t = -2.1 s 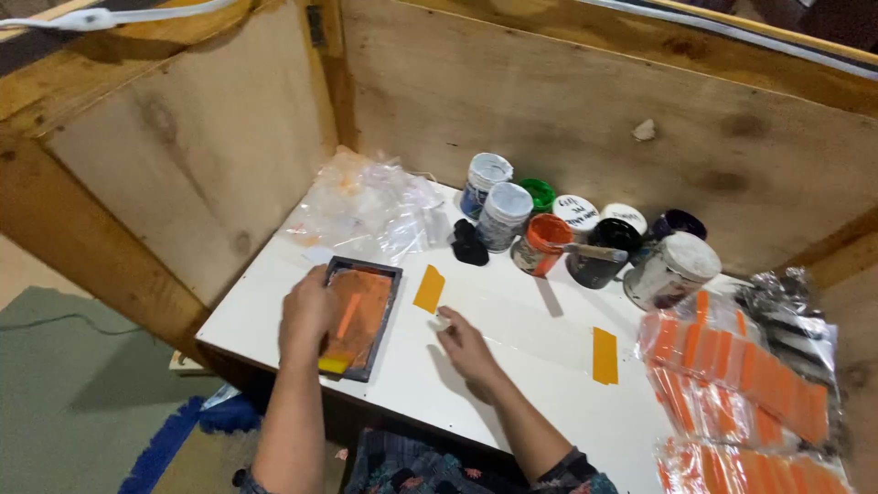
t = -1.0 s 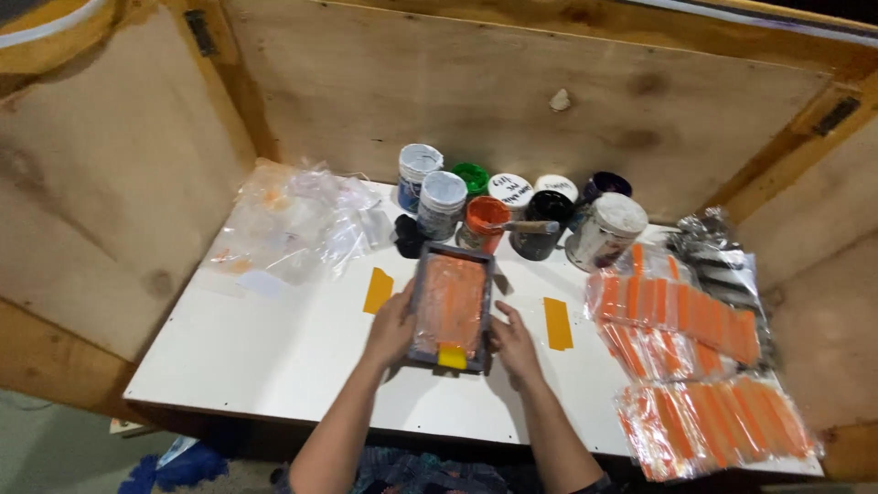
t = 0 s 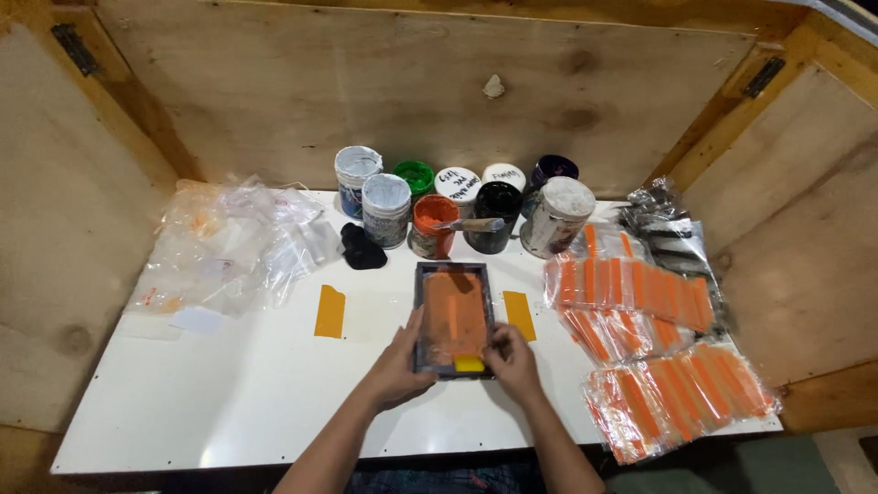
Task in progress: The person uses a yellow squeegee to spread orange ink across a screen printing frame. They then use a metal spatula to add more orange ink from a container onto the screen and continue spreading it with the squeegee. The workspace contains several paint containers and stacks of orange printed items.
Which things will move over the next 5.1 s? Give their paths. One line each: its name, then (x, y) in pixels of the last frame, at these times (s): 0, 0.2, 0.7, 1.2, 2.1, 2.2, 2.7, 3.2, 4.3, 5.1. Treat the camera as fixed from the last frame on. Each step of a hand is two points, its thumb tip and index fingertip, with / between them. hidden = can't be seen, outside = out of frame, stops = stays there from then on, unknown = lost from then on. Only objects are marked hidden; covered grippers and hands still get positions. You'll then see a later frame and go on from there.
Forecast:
black screen printing frame with orange ink: (454, 320) (447, 324) (496, 314) stops
yellow squeegee: (469, 365) (469, 365) (469, 365) (469, 365) (469, 365) (469, 365) (494, 366) (492, 367) (495, 357) (491, 355)
left hand: (441, 378)/(428, 301) (430, 385)/(417, 311) (480, 370)/(469, 298) (478, 375)/(471, 306) (482, 360)/(466, 311) (482, 359)/(466, 311) (482, 347)/(471, 299) (474, 374)/(472, 306) (470, 373)/(467, 304) (467, 374)/(466, 302)
right hand: (483, 350)/(494, 340) (478, 363)/(486, 362) (536, 341)/(536, 343) (536, 342)/(536, 342) (533, 338)/(533, 334) (532, 339)/(533, 334) (517, 367)/(518, 355) (511, 381)/(507, 366) (511, 354)/(504, 352) (516, 351)/(506, 353)

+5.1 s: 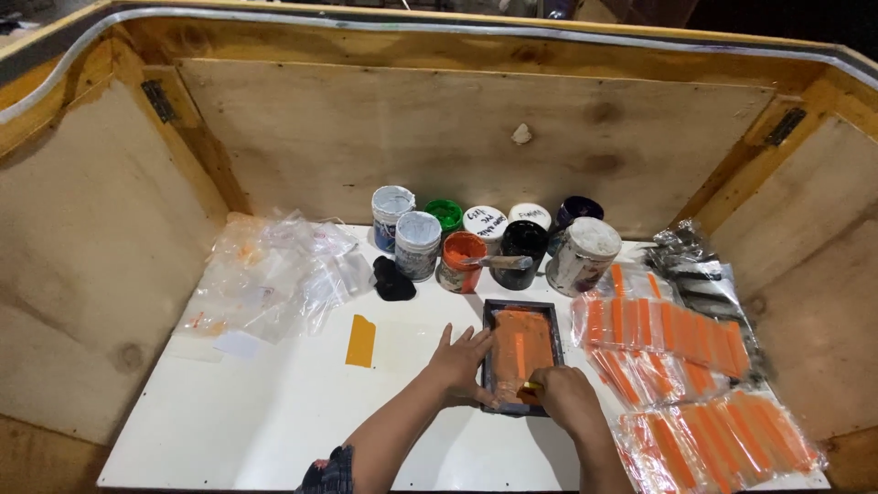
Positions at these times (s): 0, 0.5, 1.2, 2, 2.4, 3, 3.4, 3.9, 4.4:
yellow squeegee: (528, 388) (530, 386) (529, 390) (531, 393) (546, 375) (525, 398) (532, 356) (523, 332) (523, 375)
right hand: (545, 389)/(534, 391) (545, 387)/(535, 389) (536, 393)/(534, 396) (536, 393)/(536, 404) (552, 384)/(547, 371) (540, 404)/(533, 404) (539, 354)/(540, 355) (527, 335)/(523, 333) (531, 384)/(522, 385)

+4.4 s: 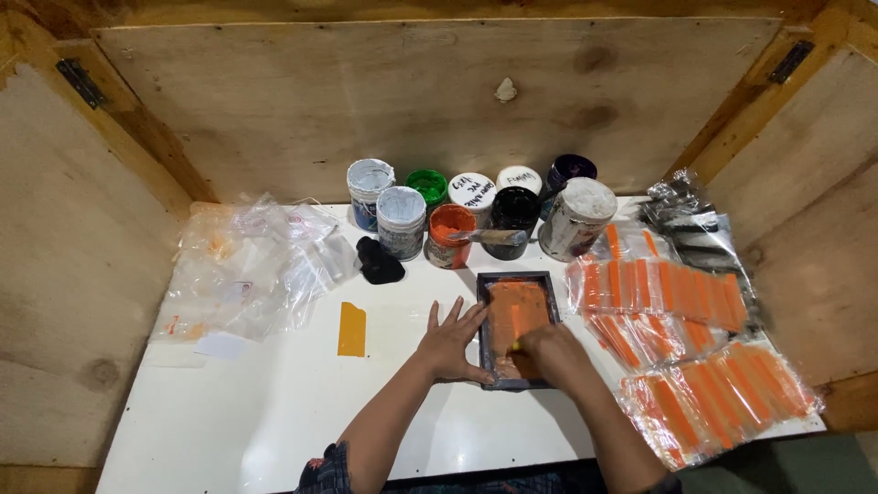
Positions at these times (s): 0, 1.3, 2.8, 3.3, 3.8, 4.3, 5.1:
yellow squeegee: (519, 346) (512, 314) (519, 361) (513, 321) (534, 355) (520, 333) (521, 304)
right hand: (527, 354)/(518, 355) (516, 326)/(514, 321) (536, 374)/(527, 371) (516, 338)/(511, 331) (545, 371)/(537, 366) (528, 332)/(528, 328) (529, 307)/(526, 307)

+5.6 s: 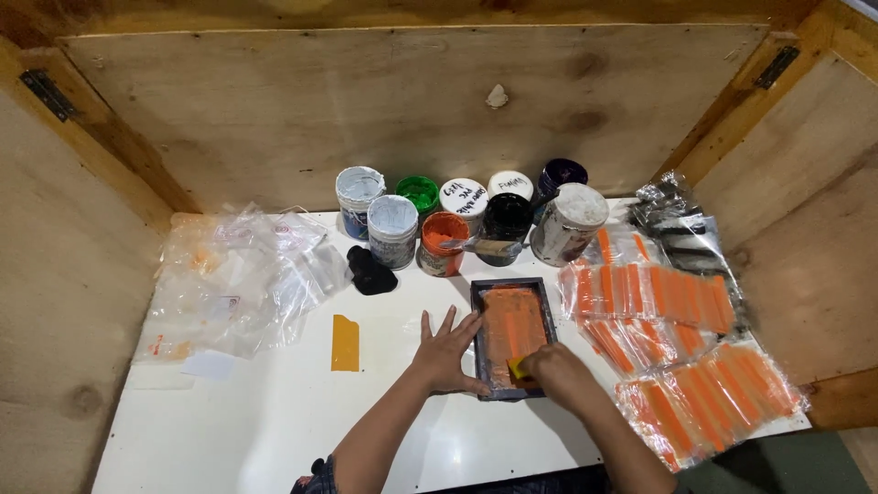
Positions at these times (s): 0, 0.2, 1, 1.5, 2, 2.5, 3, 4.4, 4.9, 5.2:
yellow squeegee: (517, 368) (515, 313) (511, 374) (524, 318) (520, 372) (516, 339) (507, 355) (509, 289) (512, 360) (515, 320)
right hand: (531, 385)/(523, 376) (526, 313)/(523, 317) (524, 380)/(521, 384) (536, 324)/(534, 326) (538, 381)/(535, 388) (526, 339)/(527, 338) (518, 365)/(516, 363) (516, 292)/(510, 289) (525, 367)/(519, 364) (527, 334)/(521, 335)

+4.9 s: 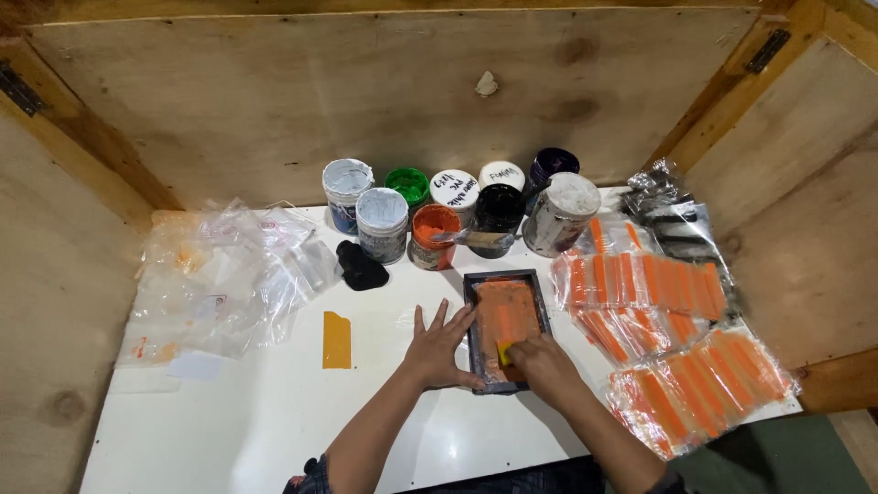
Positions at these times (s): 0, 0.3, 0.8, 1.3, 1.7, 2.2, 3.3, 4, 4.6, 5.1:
yellow squeegee: (505, 353) (508, 316) (496, 293) (515, 307) (504, 282) (501, 346) (517, 383) (531, 383) stops
left hand: (492, 388)/(474, 313) (492, 388)/(474, 313) (491, 388)/(474, 313) (489, 389)/(474, 313) (489, 388)/(474, 313) (489, 388)/(474, 314) (460, 333)/(450, 301) (459, 336)/(460, 309) (461, 339)/(458, 309) (443, 321)/(414, 290)
right hand: (518, 359)/(512, 357) (520, 327)/(513, 329) (499, 303)/(498, 300) (526, 313)/(522, 308) (515, 290)/(517, 291) (511, 349)/(504, 348) (533, 385)/(519, 364) (547, 352)/(558, 336) stops

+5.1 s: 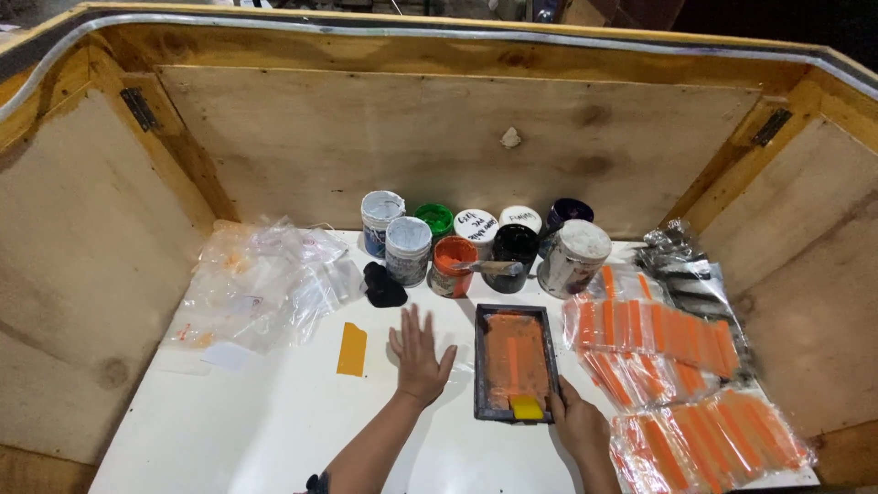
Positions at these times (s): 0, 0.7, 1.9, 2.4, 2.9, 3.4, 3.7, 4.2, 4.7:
black screen printing frame with orange ink: (514, 362) (516, 363) (516, 361) (517, 360) (526, 353) (576, 346) (497, 358) (467, 357) (473, 358)
left hand: (454, 346)/(429, 312) (477, 371)/(474, 343) (474, 367)/(472, 339) (474, 366)/(472, 340) (472, 368)/(469, 337) (460, 353)/(459, 331) (443, 368)/(447, 353) (441, 375)/(436, 343) (450, 390)/(440, 344)
right hand: (551, 393)/(561, 375) (553, 393)/(559, 377) (554, 394)/(553, 384) (555, 392)/(555, 384) (564, 385)/(561, 379) (618, 391)/(609, 390) (539, 390)/(536, 375) (504, 387)/(505, 377) (508, 393)/(515, 371)

